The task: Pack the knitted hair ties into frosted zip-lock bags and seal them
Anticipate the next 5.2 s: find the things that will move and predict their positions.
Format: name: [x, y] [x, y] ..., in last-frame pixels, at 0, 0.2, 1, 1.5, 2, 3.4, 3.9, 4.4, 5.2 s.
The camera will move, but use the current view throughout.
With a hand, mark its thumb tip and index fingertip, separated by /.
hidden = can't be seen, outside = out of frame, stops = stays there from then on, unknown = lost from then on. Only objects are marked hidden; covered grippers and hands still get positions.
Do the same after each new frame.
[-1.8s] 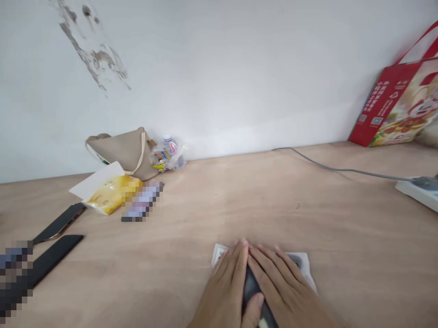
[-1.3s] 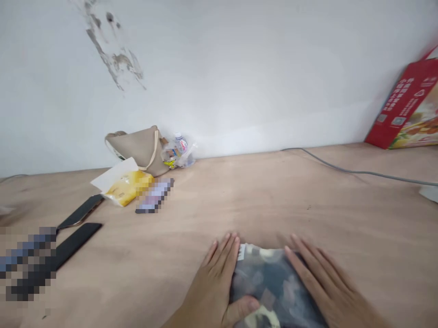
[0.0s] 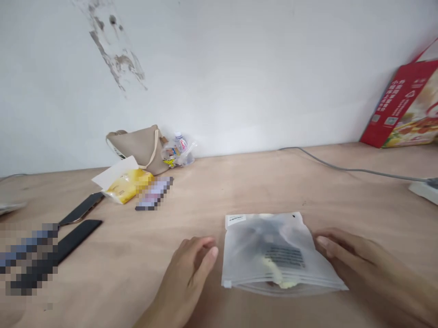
frosted zip-lock bag: [274, 253] [273, 254] [267, 222] [256, 187] [247, 176] [255, 203] [249, 206] [253, 204] [250, 206]
left hand: [218, 254]/[220, 250] [229, 239]/[224, 261] [224, 210]/[226, 219] [222, 182]/[223, 192] [231, 179]/[233, 179] [232, 215]/[231, 208] [226, 217]/[227, 218] [231, 218]/[235, 222] [227, 219]/[243, 205]

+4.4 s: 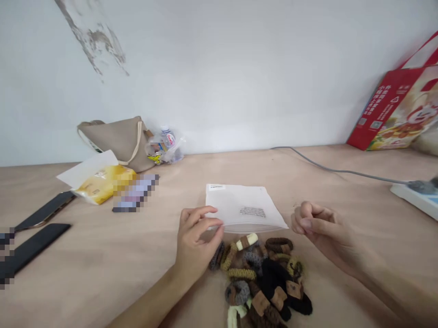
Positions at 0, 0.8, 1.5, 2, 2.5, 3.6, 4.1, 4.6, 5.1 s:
frosted zip-lock bag: [243, 208] [240, 210] [233, 207] [235, 212] [233, 211] [237, 216] [245, 217] stops
dark brown hair tie: [279, 245] [279, 238] [216, 199] [216, 199] [216, 199] hidden hidden hidden hidden
cream hair tie with brown tag: [247, 241] [247, 241] [239, 249] [216, 215] [216, 215] hidden hidden hidden hidden
gray knitted hair tie: [218, 256] [218, 256] [218, 256] [218, 256] [214, 260] [223, 221] stops
olive knitted hair tie: [242, 272] [242, 272] [242, 272] [242, 272] [242, 272] [242, 272] [241, 286] [238, 283] [247, 219]
gray knitted hair tie: [253, 259] [253, 259] [253, 259] [253, 259] hidden [253, 254] [255, 249] [253, 251] [251, 254]
left hand: [219, 223]/[223, 227] [214, 224]/[232, 209] [203, 219]/[212, 193] [210, 224]/[218, 195] [207, 224]/[215, 195] [210, 225]/[228, 204] [216, 231]/[238, 213] stops
right hand: [300, 220]/[313, 229] [294, 247]/[284, 249] [256, 244]/[240, 253] [246, 242]/[233, 248] [243, 272]/[228, 271] [265, 254]/[252, 254] [263, 281]/[244, 284] [257, 286]/[246, 292] [268, 260]/[258, 268]

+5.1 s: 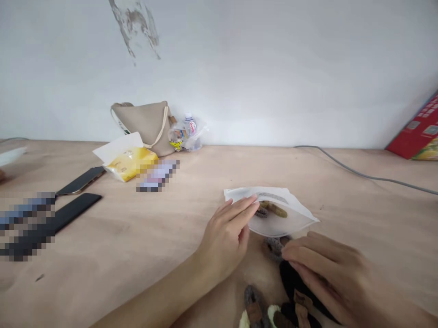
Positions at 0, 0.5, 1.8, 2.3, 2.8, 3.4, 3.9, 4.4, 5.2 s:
frosted zip-lock bag: [270, 210] [268, 209] [266, 210] [269, 212] [278, 214] stops
gray knitted hair tie: [276, 247] [270, 240] [275, 216] stops
olive knitted hair tie: hidden hidden [330, 276] [341, 269] [350, 264] [280, 229] stops
olive hair tie with brown tag: hidden hidden [326, 253] [326, 253] [326, 253] [335, 260] [268, 224] stops
black hair tie with brown tag: [344, 298] [344, 298] [344, 298] [344, 298] [344, 298] [344, 298] [345, 284] [345, 275] hidden
left hand: [243, 220]/[263, 206] [239, 217]/[255, 199] [240, 215]/[253, 194] [244, 220]/[259, 201] [253, 228]/[269, 208] [254, 231]/[270, 212] stops
right hand: [298, 255]/[285, 262] [286, 252]/[273, 256] unknown

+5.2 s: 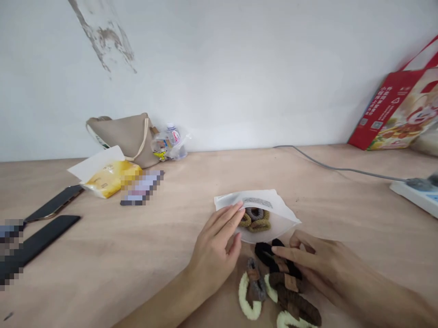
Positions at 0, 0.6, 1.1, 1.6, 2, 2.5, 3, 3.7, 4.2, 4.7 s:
black hair tie with brown tag: hidden hidden hidden [295, 263] [272, 220] stops
black hair tie with brown tag: [282, 256] [266, 249] [248, 215] [243, 219] [243, 219] [243, 219] hidden hidden hidden hidden
brown knitted hair tie: [285, 282] [285, 282] [285, 282] [285, 282] [285, 282] [270, 274] [257, 231] stops
black hair tie with brown tag: [266, 256] [266, 256] [266, 256] [266, 256] [266, 256] [266, 256] [266, 256] [265, 273] [245, 224] [244, 224]
dark brown knitted hair tie: [301, 307] [301, 307] [301, 307] [301, 307] [301, 307] [301, 307] [301, 307] hidden hidden [285, 304]
right hand: [300, 263]/[271, 257] [281, 262]/[264, 260] [265, 235]/[242, 221] [319, 277]/[298, 270] [293, 240]/[279, 240] [282, 271]/[278, 276] [291, 255]/[274, 260] [274, 272]/[268, 281] [260, 252]/[241, 246] [300, 286]/[305, 299]

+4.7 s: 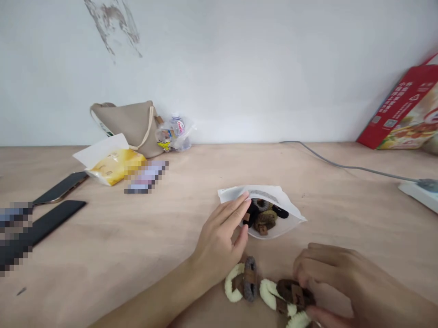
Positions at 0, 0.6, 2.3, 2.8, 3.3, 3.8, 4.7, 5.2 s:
dark brown knitted hair tie: [294, 293] [270, 218] hidden hidden hidden hidden hidden hidden
cream hair tie with brown tag: [300, 322] [300, 322] hidden [245, 207] stops
gray hair tie with brown tag: [250, 278] [250, 278] [250, 278] [250, 278] [262, 253] [263, 219] hidden hidden
cream hair tie with brown tag: [235, 282] [235, 282] [235, 282] [235, 282] [235, 282] [235, 282] [235, 282] [272, 205]
left hand: [243, 224]/[252, 201] [243, 225]/[255, 200] [234, 222]/[252, 199] [235, 222]/[252, 198] [235, 221]/[250, 197] [235, 220]/[251, 198] [235, 217]/[249, 195] [236, 211]/[241, 198]
right hand: [306, 277]/[311, 289] [286, 236]/[272, 240] unknown

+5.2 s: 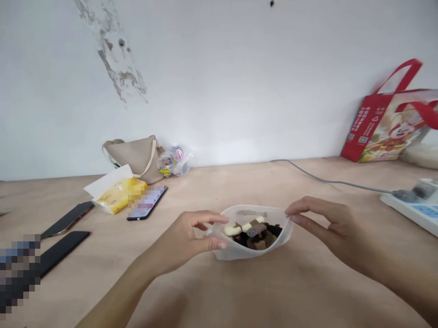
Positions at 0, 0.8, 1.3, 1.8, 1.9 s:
frosted zip-lock bag: [252, 232] [269, 238] [257, 244] [257, 274] [258, 274]
left hand: [224, 233]/[229, 221] [218, 237]/[202, 232] [203, 256]/[194, 231] [268, 278]/[254, 230] [267, 277]/[252, 230]
right hand: [296, 212]/[289, 211] [221, 237]/[216, 241] [318, 251]/[305, 233] [250, 298]/[240, 242] [252, 297]/[241, 242]

